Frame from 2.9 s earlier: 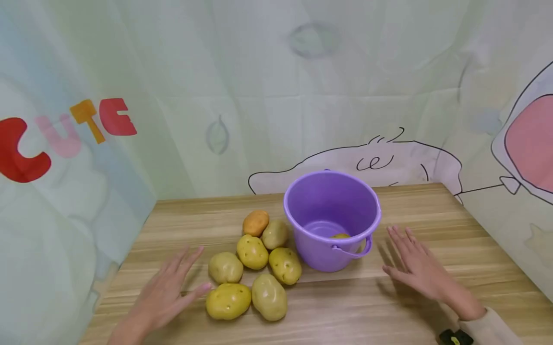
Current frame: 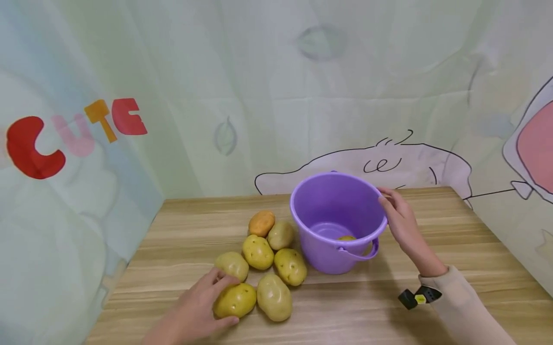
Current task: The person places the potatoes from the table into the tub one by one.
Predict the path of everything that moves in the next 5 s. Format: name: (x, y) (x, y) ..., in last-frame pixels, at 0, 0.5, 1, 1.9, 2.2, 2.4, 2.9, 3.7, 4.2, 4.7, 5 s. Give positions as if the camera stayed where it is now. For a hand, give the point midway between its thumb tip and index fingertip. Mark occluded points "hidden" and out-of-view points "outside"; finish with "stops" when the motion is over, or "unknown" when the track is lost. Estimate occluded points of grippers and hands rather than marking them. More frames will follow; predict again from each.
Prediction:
bright yellow oval potato: (235, 301) (236, 302) (237, 301) (237, 301) (237, 301) (237, 301) (233, 296) (238, 284) (239, 274) (240, 265) (241, 258)
left hand: (231, 298) (233, 299) (234, 298) (234, 297) (235, 298) (234, 298) (231, 291) (235, 279) (236, 271) (236, 261) (239, 255)

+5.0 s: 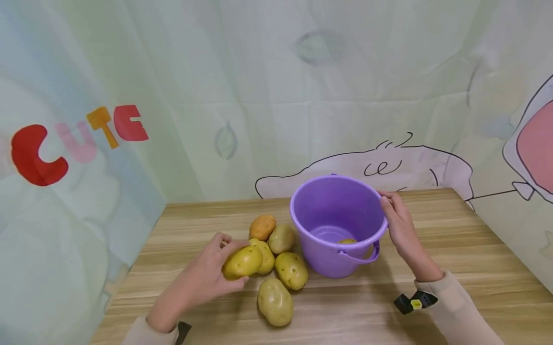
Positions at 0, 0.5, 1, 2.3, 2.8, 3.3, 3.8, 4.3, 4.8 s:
bright yellow oval potato: (242, 263) (247, 254) (254, 243) (265, 214) (273, 208) (284, 200) (294, 193) (303, 191) (315, 194)
left hand: (239, 259) (244, 251) (250, 241) (261, 214) (268, 207) (279, 201) (288, 195) (298, 193) (309, 195)

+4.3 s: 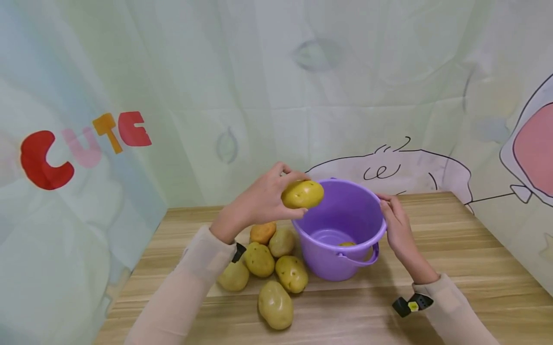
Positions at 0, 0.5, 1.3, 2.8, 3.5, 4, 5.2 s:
bright yellow oval potato: (302, 195) (314, 197) (327, 198) (328, 234) stops
left hand: (297, 196) (308, 198) (321, 199) (328, 200) (318, 197) (304, 193) (282, 194)

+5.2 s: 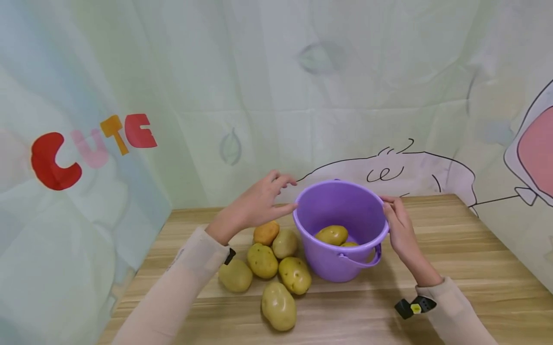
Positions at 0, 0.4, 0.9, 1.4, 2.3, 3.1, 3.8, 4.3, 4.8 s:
left hand: (286, 195) (279, 199) (268, 205) (258, 213) (244, 234) (237, 251) (237, 263) (237, 268) (237, 270)

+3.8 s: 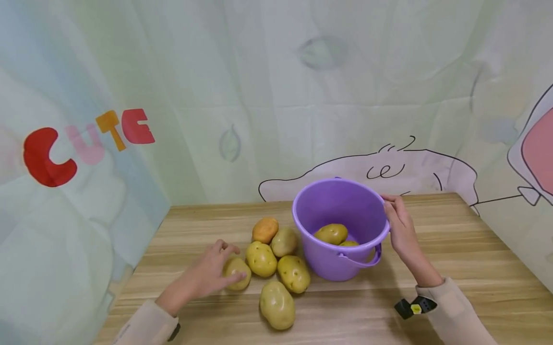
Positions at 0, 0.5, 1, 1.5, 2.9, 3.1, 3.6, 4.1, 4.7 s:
pale tan round potato: (236, 273) (237, 273) (237, 273) (236, 272) (232, 268) (232, 266) (236, 260) (239, 253) (252, 244)
left hand: (235, 260) (235, 266) (235, 267) (235, 268) (231, 263) (231, 262) (235, 258) (238, 252) (250, 241)

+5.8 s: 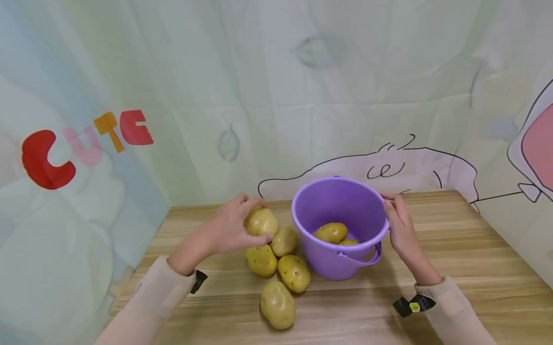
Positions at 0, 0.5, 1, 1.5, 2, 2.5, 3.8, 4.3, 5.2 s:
pale tan round potato: (261, 224) (270, 217) (279, 211) (285, 207) (293, 202) (298, 200) (321, 203) (322, 208) (323, 215)
left hand: (259, 221) (268, 216) (276, 210) (283, 205) (290, 201) (295, 199) (317, 203) (318, 208) (320, 214)

